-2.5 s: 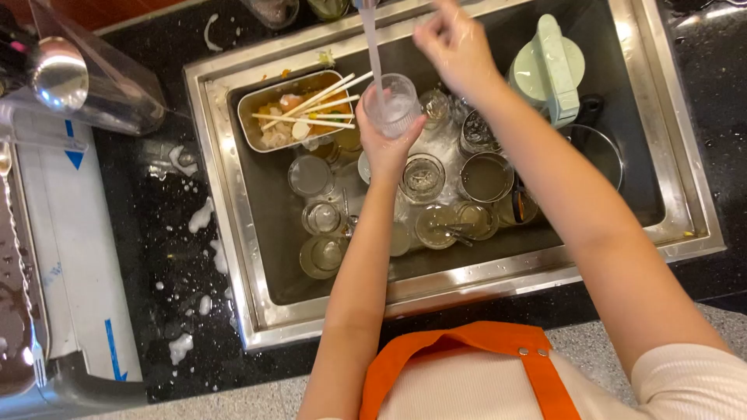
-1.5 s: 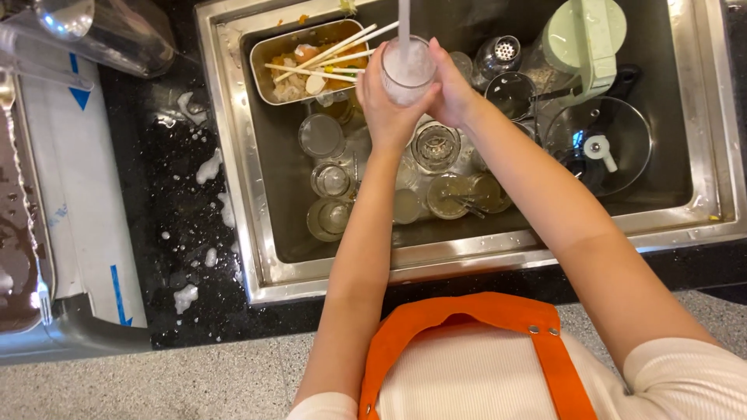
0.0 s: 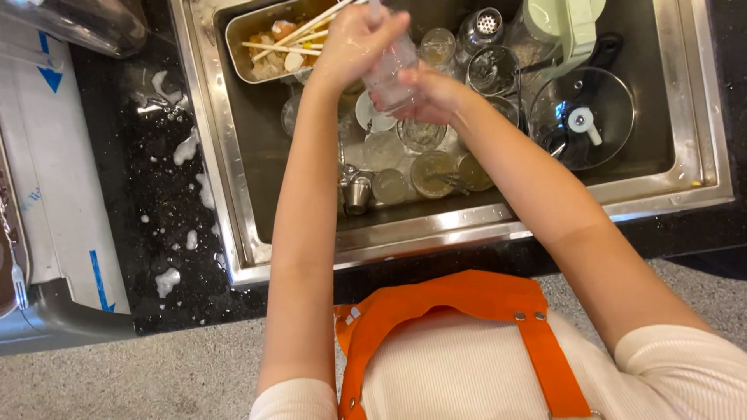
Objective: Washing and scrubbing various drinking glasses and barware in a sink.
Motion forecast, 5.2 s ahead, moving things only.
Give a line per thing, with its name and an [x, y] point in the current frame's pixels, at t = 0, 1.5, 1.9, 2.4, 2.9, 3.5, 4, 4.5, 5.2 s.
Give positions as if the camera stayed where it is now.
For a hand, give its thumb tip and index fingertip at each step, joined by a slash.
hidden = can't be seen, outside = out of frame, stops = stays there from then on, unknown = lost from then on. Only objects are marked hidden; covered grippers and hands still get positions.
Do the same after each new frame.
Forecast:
clear ribbed drinking glass: [391, 70] [399, 67] [395, 55] [388, 58] [388, 27] [398, 31] [413, 53] [404, 50] [403, 57]
left hand: [404, 20]/[388, 44] [395, 18]/[398, 17] [377, 2]/[383, 19] [391, 15]/[387, 37] [351, 15]/[376, 5] [363, 38]/[398, 23] [380, 31]/[378, 41] unknown
right hand: [400, 74]/[377, 57] [416, 41]/[378, 74] [382, 81]/[396, 49] [370, 94]/[393, 18] [380, 61]/[385, 19] [370, 65]/outside [423, 27]/[421, 18] [423, 33]/[401, 37] [416, 35]/[416, 28]

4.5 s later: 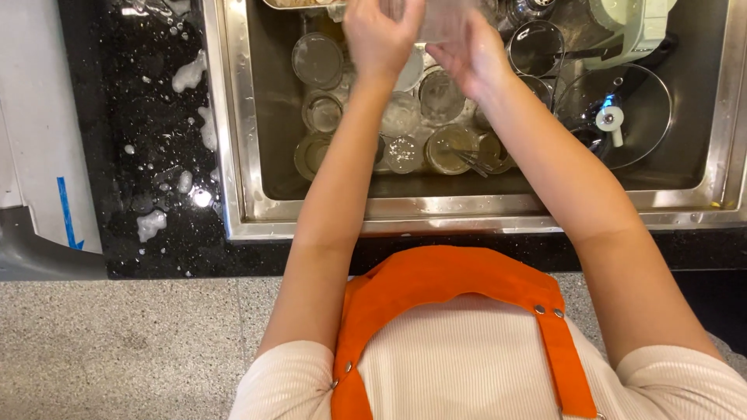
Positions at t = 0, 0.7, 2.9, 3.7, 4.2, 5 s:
clear ribbed drinking glass: [439, 20] [437, 27] outside outside [475, 57] [147, 141]
right hand: [464, 4]/[438, 4] [460, 4]/outside [458, 17]/outside [517, 43]/outside [455, 123]/[487, 35] [204, 185]/[100, 96]

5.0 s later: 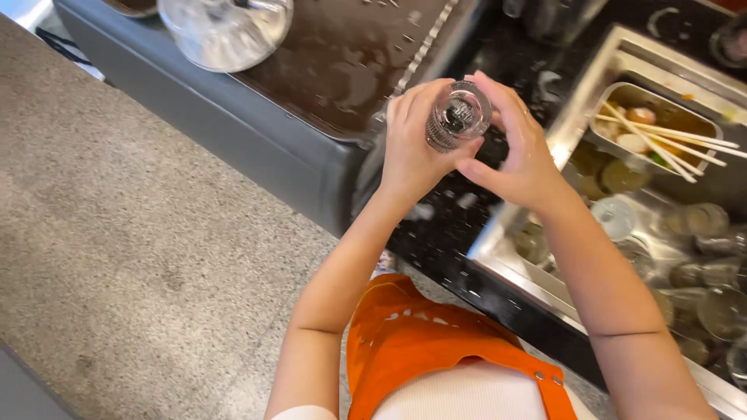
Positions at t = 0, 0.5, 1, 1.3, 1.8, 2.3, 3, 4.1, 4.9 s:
clear ribbed drinking glass: [459, 115] outside outside outside outside hidden hidden hidden hidden
clear faceted glass tumbler: [502, 226] [502, 226] [502, 226] [502, 226] [502, 226] [502, 226] [502, 226] [467, 212] [528, 185]
left hand: [477, 142]/[454, 83] outside [402, 45]/outside [401, 60]/[417, 4] outside outside [457, 128]/[450, 130] [455, 206]/[457, 200] [499, 182]/[526, 183]
right hand: [457, 167]/[481, 76] outside outside outside outside outside [500, 186]/[495, 184] [534, 245]/[533, 240] [550, 212]/[544, 208]

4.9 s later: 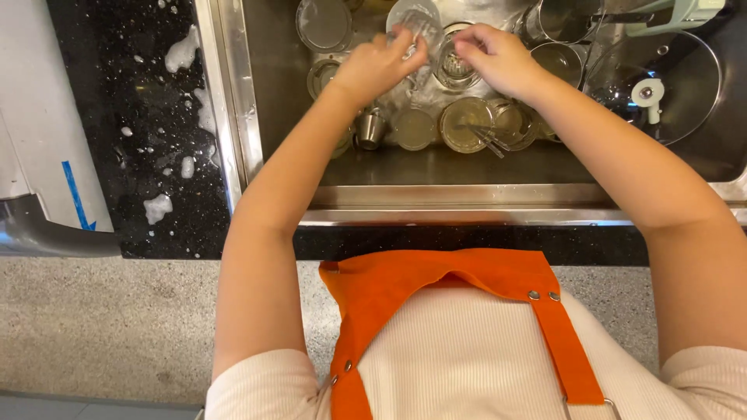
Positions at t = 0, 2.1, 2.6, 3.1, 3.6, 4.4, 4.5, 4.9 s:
clear faceted glass tumbler: [418, 35] outside outside outside outside [453, 4] [455, 13] outside
blue scrub sponge: hidden outside outside outside outside [439, 27] [441, 35] outside
left hand: [390, 55]/[414, 37] outside outside outside outside outside outside outside
right hand: [458, 48]/[456, 40] outside outside [442, 69]/outside [474, 11]/outside [410, 114]/[446, 17] [414, 112]/[449, 15] outside

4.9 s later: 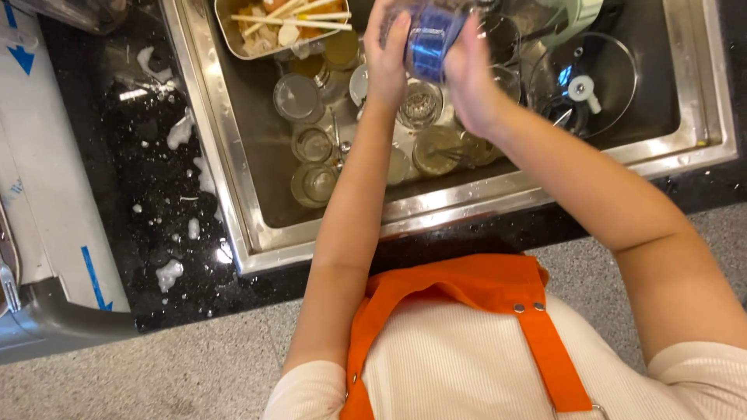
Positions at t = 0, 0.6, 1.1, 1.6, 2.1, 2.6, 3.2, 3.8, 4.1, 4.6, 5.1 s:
clear faceted glass tumbler: [426, 35] [458, 52] [407, 26] [440, 78] [458, 51] [448, 28] [404, 62] [426, 62] [420, 56] [413, 58] [387, 49]
blue scrub sponge: [430, 42] [445, 75] [457, 29] [461, 41] [464, 48] hidden hidden [459, 29] [453, 87] [469, 41] outside
left hand: [406, 18]/outside [440, 19]/[451, 19] [396, 22]/outside [425, 65]/[420, 29] [474, 93]/[465, 64] [460, 56]/outside [407, 47]/[408, 30] [425, 64]/[424, 46] [392, 34]/[382, 46] [409, 48]/[407, 46] [399, 60]/[397, 37]
right hand: [449, 40]/[429, 39] [426, 98]/[438, 60] [440, 66]/[469, 14] [428, 9]/[438, 24] outside/[428, 44] unknown

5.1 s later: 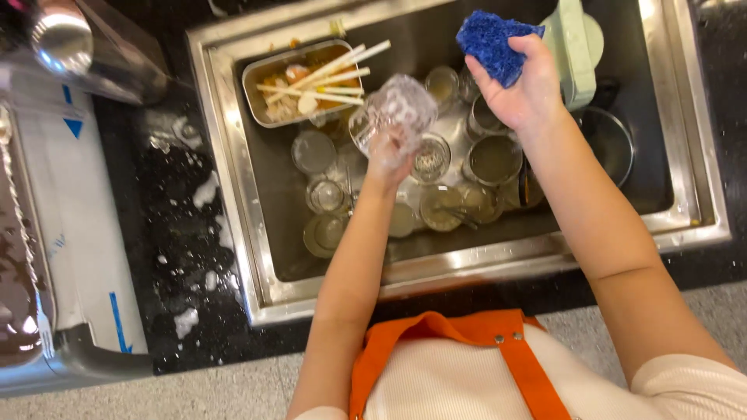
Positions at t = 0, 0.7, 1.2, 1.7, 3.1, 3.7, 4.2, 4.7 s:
clear faceted glass tumbler: [394, 114] [389, 99] [398, 84] [398, 84] [400, 94] [396, 80] [385, 80] [398, 88]
left hand: [405, 123]/[404, 105] [395, 106]/[391, 81] [397, 95]/[389, 78] [384, 82]/[370, 57] unknown
right hand: [516, 36]/[503, 26] outside [416, 2]/outside [410, 71]/[393, 64] [412, 91]/[389, 66] [381, 107]/[410, 51] [384, 106]/[395, 56] [414, 66]/[421, 67]

